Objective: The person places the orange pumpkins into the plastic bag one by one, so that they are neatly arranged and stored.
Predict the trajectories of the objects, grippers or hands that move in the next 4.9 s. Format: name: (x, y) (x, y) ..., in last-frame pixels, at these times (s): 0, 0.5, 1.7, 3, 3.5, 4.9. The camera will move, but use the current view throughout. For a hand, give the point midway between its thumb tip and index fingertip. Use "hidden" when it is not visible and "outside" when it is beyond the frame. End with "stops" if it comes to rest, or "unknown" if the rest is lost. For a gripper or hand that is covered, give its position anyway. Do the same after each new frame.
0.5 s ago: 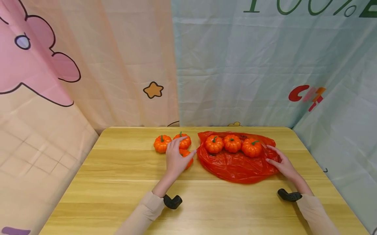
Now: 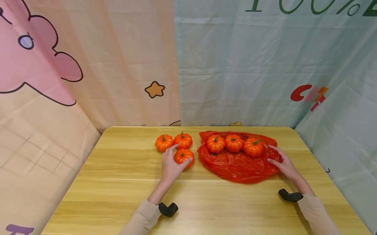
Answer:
small orange pumpkin: (184, 158) (184, 158) (186, 158) (220, 150) (234, 149) (252, 161)
left hand: (184, 152) (182, 157) (185, 158) (221, 148) (235, 148) (253, 161)

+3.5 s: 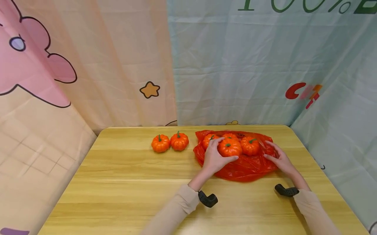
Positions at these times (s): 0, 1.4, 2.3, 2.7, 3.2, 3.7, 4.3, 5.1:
small orange pumpkin: (230, 148) (247, 160) (252, 161) stops
left hand: (231, 147) (248, 160) (250, 162) (250, 161) (245, 156) (226, 148) (194, 147) (162, 147)

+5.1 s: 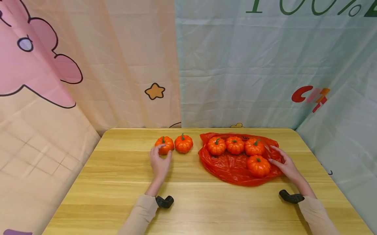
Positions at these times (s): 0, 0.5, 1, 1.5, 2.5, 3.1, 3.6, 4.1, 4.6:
small orange pumpkin: (164, 145) (165, 145) (164, 144) (164, 144) (167, 152) (180, 157) (195, 157) (212, 156) (229, 154)
left hand: (167, 149) (164, 145) (163, 144) (163, 145) (166, 152) (179, 157) (194, 157) (213, 154) (231, 152)

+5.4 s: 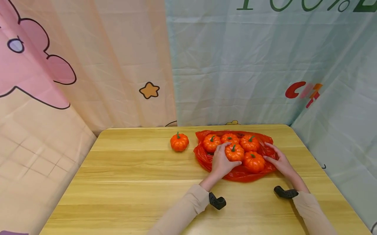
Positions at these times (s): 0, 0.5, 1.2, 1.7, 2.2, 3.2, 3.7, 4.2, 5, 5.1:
left hand: (235, 153) (235, 156) (235, 160) (235, 161) (223, 152) (179, 138) (178, 139) (179, 141) (182, 138) (185, 136)

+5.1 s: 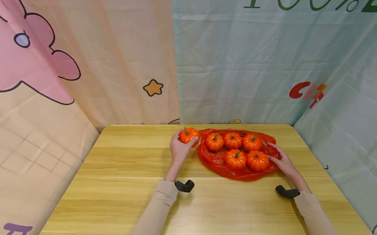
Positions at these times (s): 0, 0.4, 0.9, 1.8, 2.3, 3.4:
small orange pumpkin: (189, 136) (212, 141) (218, 151) (217, 155) stops
left hand: (188, 134) (212, 139) (219, 149) (219, 153) (217, 153) (211, 156)

